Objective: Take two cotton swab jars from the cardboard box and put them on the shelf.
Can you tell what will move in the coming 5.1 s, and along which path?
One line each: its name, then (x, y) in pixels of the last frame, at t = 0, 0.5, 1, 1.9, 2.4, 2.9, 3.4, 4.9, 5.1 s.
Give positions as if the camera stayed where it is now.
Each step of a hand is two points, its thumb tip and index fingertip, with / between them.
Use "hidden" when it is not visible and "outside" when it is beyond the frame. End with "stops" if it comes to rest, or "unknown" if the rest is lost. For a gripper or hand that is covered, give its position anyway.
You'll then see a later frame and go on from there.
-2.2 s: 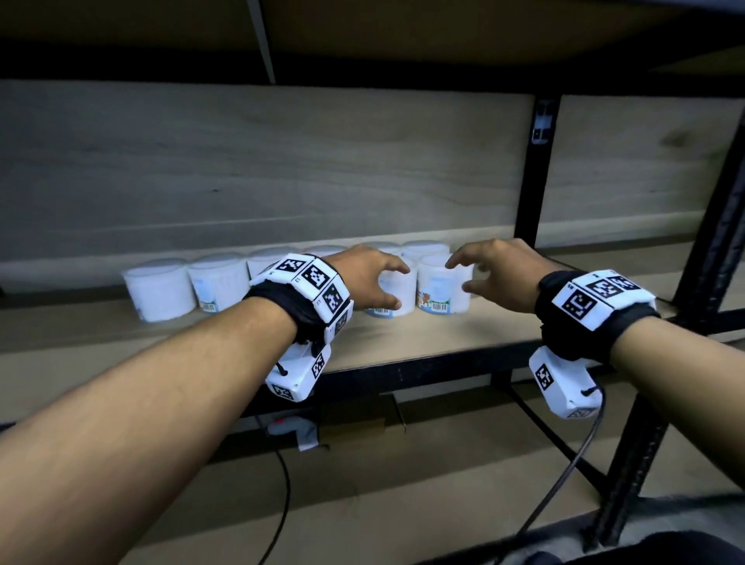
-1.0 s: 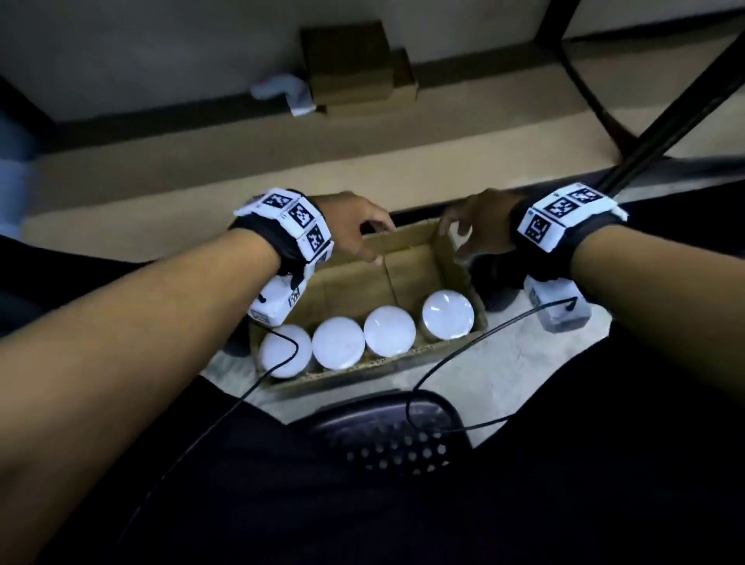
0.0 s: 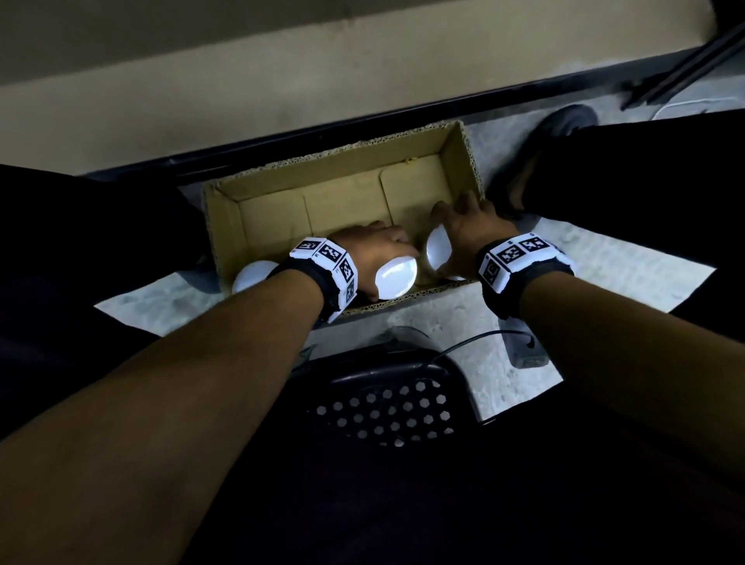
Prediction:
white cotton swab jar: (443, 249) (431, 240) (415, 225) (423, 201) (427, 117) hidden hidden hidden hidden
white cotton swab jar: (395, 277) (390, 264) (375, 226) (376, 212) (333, 151) hidden hidden hidden hidden
left hand: (373, 298)/(411, 259) (379, 284)/(406, 238) (371, 262)/(377, 197) (374, 246)/(382, 176) (343, 176)/(352, 61) unknown
right hand: (443, 268)/(440, 220) (428, 262)/(431, 209) (416, 261)/(416, 196) (418, 227)/(429, 156) (415, 144)/(411, 69) unknown

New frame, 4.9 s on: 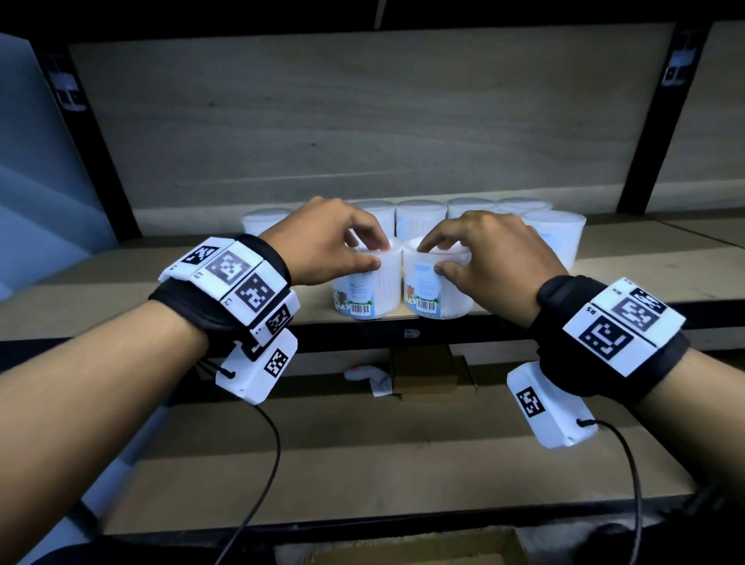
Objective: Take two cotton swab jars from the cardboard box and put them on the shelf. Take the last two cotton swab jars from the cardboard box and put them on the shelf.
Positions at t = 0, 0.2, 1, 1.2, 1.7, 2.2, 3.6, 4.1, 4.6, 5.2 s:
white cotton swab jar: (438, 280) (435, 273) (427, 253) (426, 250) (427, 248) (426, 245) hidden hidden hidden hidden
white cotton swab jar: (367, 281) (368, 274) (369, 254) (369, 252) (371, 250) (373, 247) hidden hidden hidden hidden
left hand: (378, 263)/(387, 250) (377, 257)/(386, 244) (372, 238)/(382, 225) (372, 237)/(382, 224) (370, 233)/(382, 223) (375, 257)/(388, 223) outside outside outside outside
right hand: (439, 260)/(422, 246) (437, 256)/(421, 243) (428, 240)/(416, 228) (428, 238)/(417, 226) (434, 236)/(419, 225) (435, 256)/(429, 224) outside/(408, 554) outside outside outside

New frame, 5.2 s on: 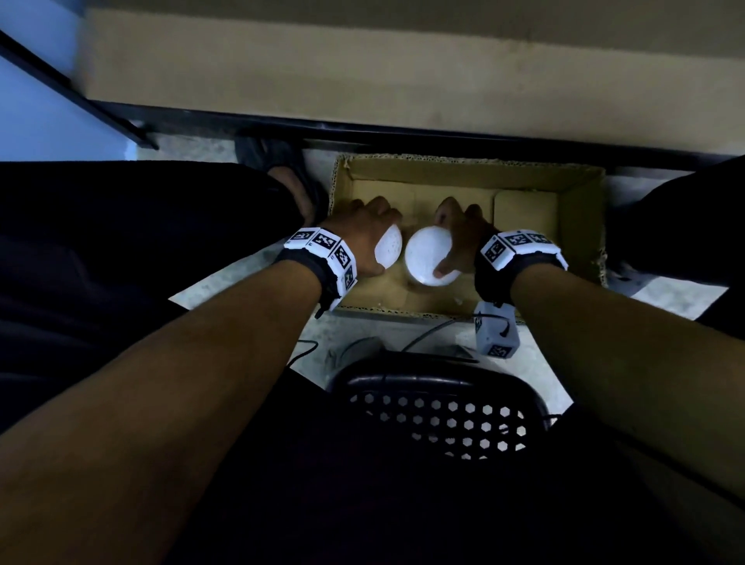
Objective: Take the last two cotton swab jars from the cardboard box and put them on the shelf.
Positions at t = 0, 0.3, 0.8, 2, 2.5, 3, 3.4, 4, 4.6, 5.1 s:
left hand: (377, 272)/(391, 226) (379, 283)/(391, 222) (378, 278)/(385, 216) outside unknown
right hand: (435, 279)/(440, 228) (429, 281)/(430, 226) (425, 277)/(424, 221) outside unknown

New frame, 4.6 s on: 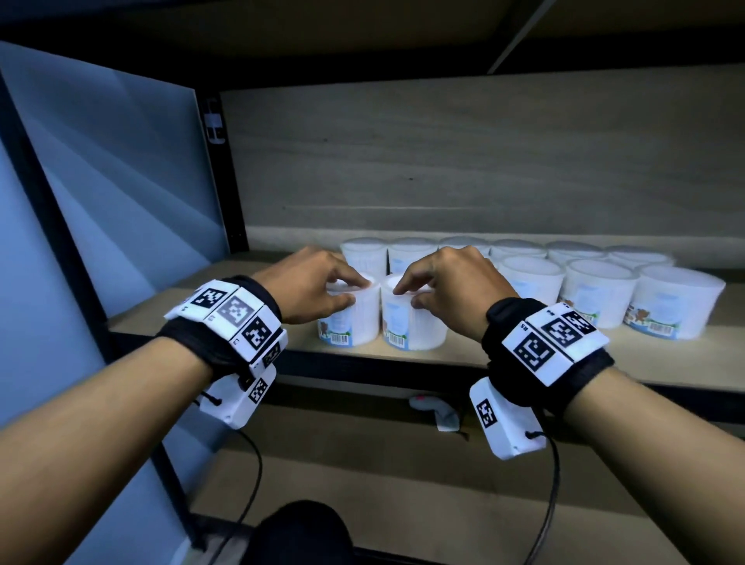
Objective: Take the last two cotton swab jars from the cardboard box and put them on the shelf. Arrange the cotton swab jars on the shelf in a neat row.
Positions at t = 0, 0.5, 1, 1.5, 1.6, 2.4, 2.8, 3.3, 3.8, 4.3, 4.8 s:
white cotton swab jar: (673, 302) (673, 302) (673, 302) (673, 302) (673, 302) (672, 304) (678, 306) (708, 322) (744, 337) stops
white cotton swab jar: (597, 292) (597, 292) (597, 292) (597, 292) (597, 292) (597, 295) (601, 296) (623, 313) (647, 331) stops
white cotton swab jar: (413, 315) (409, 283) (410, 276) (448, 260) stops
white cotton swab jar: (349, 313) (357, 279) (361, 275) (411, 255) stops
left hand: (355, 297)/(371, 282) (357, 278)/(371, 266) (353, 280)/(371, 262) (476, 248)/(485, 219) (514, 249)/(521, 220) (621, 284)/(622, 269) (627, 284)/(630, 272) (657, 298)/(658, 283) (691, 315)/(689, 298) (682, 324)/(697, 290) (687, 319)/(699, 296)
right hand: (417, 301)/(396, 291) (419, 278)/(394, 272) (414, 278)/(395, 266) (568, 229)/(552, 214) (603, 237)/(588, 220) (663, 283)/(647, 269) (671, 284)/(651, 273) (701, 299)/(679, 284) (738, 316)/(710, 301) (715, 309)/(727, 287) (720, 316)/(713, 295)

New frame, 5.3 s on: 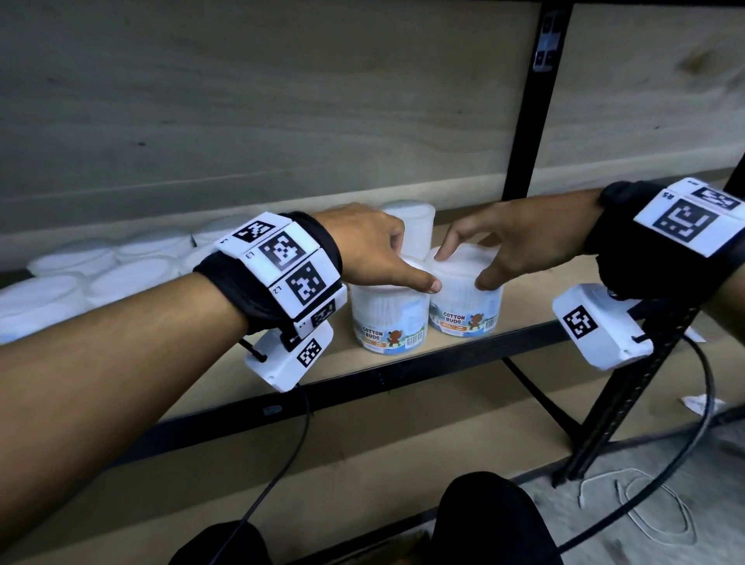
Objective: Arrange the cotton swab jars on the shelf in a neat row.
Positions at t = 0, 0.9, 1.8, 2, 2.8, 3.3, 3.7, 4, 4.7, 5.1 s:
white cotton swab jar: (466, 294) (467, 294) (469, 296) (469, 297) (454, 304) stops
white cotton swab jar: (313, 289) (313, 289) (313, 289) (313, 289) (313, 289) (303, 276) (304, 276) (304, 282) (305, 315) (304, 323)
white cotton swab jar: (202, 276) (202, 276) (202, 276) (202, 276) (202, 276) (205, 287) (202, 287) (202, 294) (188, 340) (184, 357)
left hand: (444, 284)/(394, 262) (405, 297)/(430, 255) (447, 300)/(413, 268) (448, 298)/(410, 267) (315, 247)/(305, 217) (243, 266)/(249, 238) (242, 271)/(250, 240) (243, 280)/(250, 247) (236, 320)/(247, 281) (231, 337)/(248, 291)
right hand: (474, 285)/(438, 262) (443, 276)/(446, 254) (469, 286)/(440, 261) (471, 287)/(440, 262) (326, 232)/(333, 209) (281, 268)/(278, 239) (285, 269)/(279, 243) (283, 272)/(277, 246) (290, 309)/(271, 280) (283, 322)/(267, 291)

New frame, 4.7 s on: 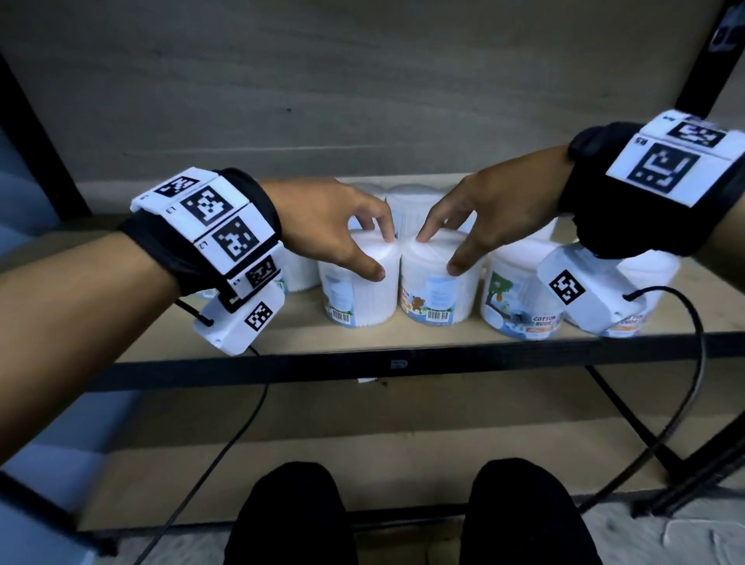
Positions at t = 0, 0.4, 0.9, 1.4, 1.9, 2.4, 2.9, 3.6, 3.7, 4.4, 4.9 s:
white cotton swab jar: (360, 283) (360, 295) (361, 293) (350, 294) (349, 294) (353, 296) (358, 298) stops
white cotton swab jar: (299, 271) (299, 271) (299, 271) (299, 271) (299, 271) (299, 271) (299, 271) (299, 271) (299, 271) (289, 253) (288, 253)
white cotton swab jar: (225, 276) (225, 276) (225, 276) (225, 276) (225, 276) (225, 276) (225, 276) (225, 276) (225, 276) (204, 259) (203, 259)
left hand: (391, 273)/(397, 241) (394, 287)/(402, 249) (369, 287)/(410, 247) (398, 279)/(374, 249) (393, 270)/(380, 229) (383, 281)/(389, 252) (399, 277)/(392, 250) (345, 253)/(349, 227) (312, 252)/(319, 220) (236, 244)/(252, 216) (232, 243)/(249, 218)
right hand: (441, 271)/(417, 244) (439, 282)/(417, 252) (425, 276)/(424, 245) (450, 295)/(409, 265) (423, 282)/(399, 249) (430, 289)/(413, 258) (442, 285)/(419, 258) (373, 238)/(373, 222) (341, 233)/(346, 217) (273, 245)/(271, 219) (273, 245)/(270, 223)

